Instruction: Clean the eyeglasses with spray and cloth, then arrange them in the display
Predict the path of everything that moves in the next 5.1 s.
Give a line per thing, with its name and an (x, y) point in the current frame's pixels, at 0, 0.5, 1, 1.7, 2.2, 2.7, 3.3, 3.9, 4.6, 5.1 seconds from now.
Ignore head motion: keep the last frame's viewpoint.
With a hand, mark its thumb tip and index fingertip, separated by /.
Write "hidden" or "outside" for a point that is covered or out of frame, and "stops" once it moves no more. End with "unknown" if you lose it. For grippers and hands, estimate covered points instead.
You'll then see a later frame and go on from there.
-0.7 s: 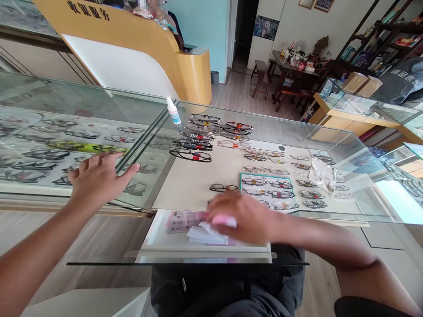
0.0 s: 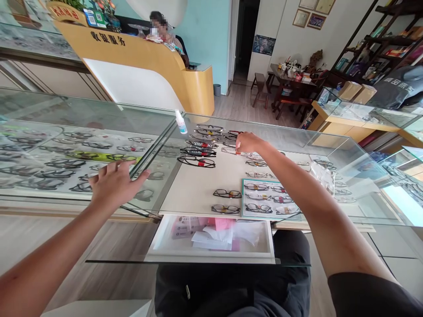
thin light-framed eyeglasses: (233, 144) (232, 147) (220, 236) (209, 196) (205, 178) (224, 167) (229, 175) (230, 171) stops
clear pink eyeglasses: (231, 150) (230, 151) (217, 242) (205, 206) (201, 186) (219, 173) (223, 181) stops
right hand: (237, 151)/(237, 153) (240, 154)/(237, 156) (234, 242)/(233, 244) (214, 203)/(211, 205) (209, 186)/(205, 185) (221, 173)/(219, 175) (230, 181)/(228, 184) (230, 178)/(229, 173) (231, 174)/(229, 175) (229, 182)/(229, 182)

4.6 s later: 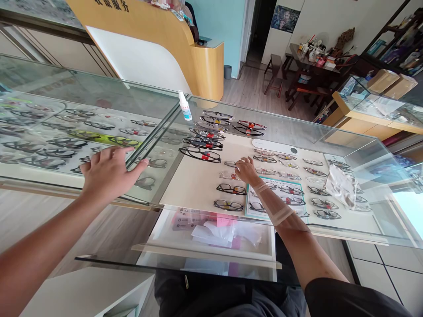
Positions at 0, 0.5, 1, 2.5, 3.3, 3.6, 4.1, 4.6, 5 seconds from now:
bunch of dark brown eyeglasses with colored tags: (249, 128) (249, 128) (249, 128) (246, 128) (245, 132) (235, 170) (218, 250) (199, 197) (182, 183)
right hand: (237, 168)/(234, 169) (234, 176)/(234, 177) (235, 177)/(235, 179) (248, 131)/(250, 127) (246, 138)/(248, 131) (244, 174)/(241, 180) (228, 252)/(229, 257) (206, 204)/(206, 205) (190, 190)/(191, 189)

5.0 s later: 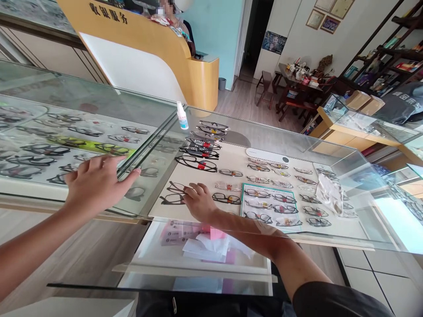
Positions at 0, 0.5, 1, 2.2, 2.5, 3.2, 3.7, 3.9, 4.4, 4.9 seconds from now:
bunch of dark brown eyeglasses with colored tags: (175, 194) (227, 160) (230, 160) stops
right hand: (184, 201)/(184, 199) (230, 163)/(229, 165) (237, 163)/(233, 164) (233, 164)/(233, 166) (231, 165)/(233, 164) (231, 163)/(233, 158) (239, 160)/(236, 153) (233, 160)/(235, 155) (232, 163)/(234, 158) (231, 163)/(233, 158)

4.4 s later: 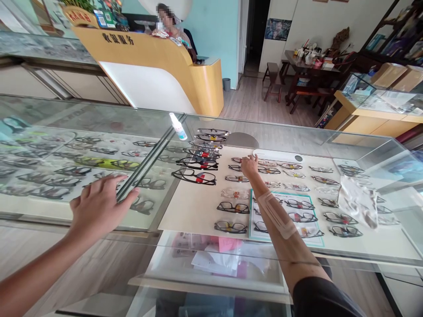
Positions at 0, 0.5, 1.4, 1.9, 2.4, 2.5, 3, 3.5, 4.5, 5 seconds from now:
bunch of black eyeglasses with red tags: (196, 172) (196, 172) (196, 172) (196, 172) (192, 171) (191, 171) (188, 170) (172, 210) (186, 215) (188, 211)
right hand: (239, 166)/(241, 160) (238, 166)/(240, 161) (177, 229)/(179, 230) (151, 293)/(151, 290) (199, 175)/(201, 172) (198, 174)/(200, 173) (195, 172)/(199, 173) (187, 214)/(191, 218) (193, 220)/(193, 220) (188, 218)/(193, 214)

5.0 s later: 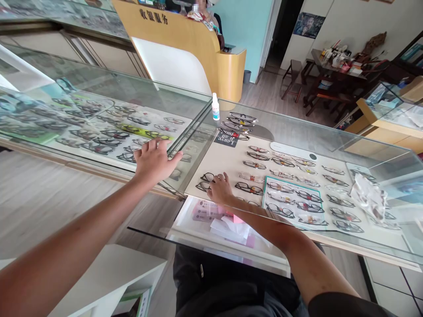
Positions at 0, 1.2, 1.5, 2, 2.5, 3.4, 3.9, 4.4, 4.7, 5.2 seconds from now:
bunch of thin gray-framed eyeglasses: (235, 133) (235, 133) (235, 133) (231, 128) (207, 186) (205, 181) (223, 158) (219, 160) stops
right hand: (208, 189)/(211, 187) (232, 160)/(226, 164) (235, 130)/(237, 128) (235, 133)/(236, 135) (218, 191)/(219, 193) (209, 190)/(209, 189) (225, 164)/(224, 166) (221, 166)/(220, 167) (221, 165)/(221, 167) (214, 163)/(219, 159)

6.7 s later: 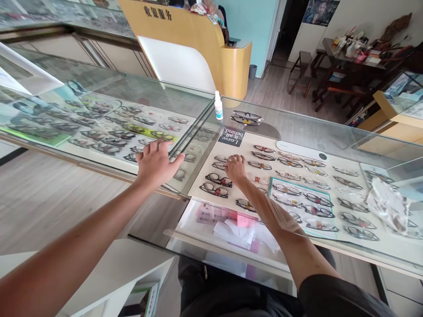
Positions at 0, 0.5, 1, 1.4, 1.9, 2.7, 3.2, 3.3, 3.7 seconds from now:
bunch of black eyeglasses with yellow and white tags: (247, 118) (247, 118) (247, 118) (247, 118) (247, 118) (241, 117) (243, 120) (239, 120) (233, 246)
left hand: (182, 153)/(173, 143) (182, 152)/(173, 143) (182, 153)/(173, 143) (182, 152)/(173, 143) (187, 153)/(179, 138) (187, 156)/(184, 140) stops
right hand: (226, 166)/(225, 167) (225, 167)/(224, 169) (222, 167)/(224, 165) (221, 168)/(222, 166) (185, 220)/(180, 221) (244, 120)/(246, 116) (246, 122)/(247, 126) (244, 126)/(244, 130) (238, 251)/(238, 255)

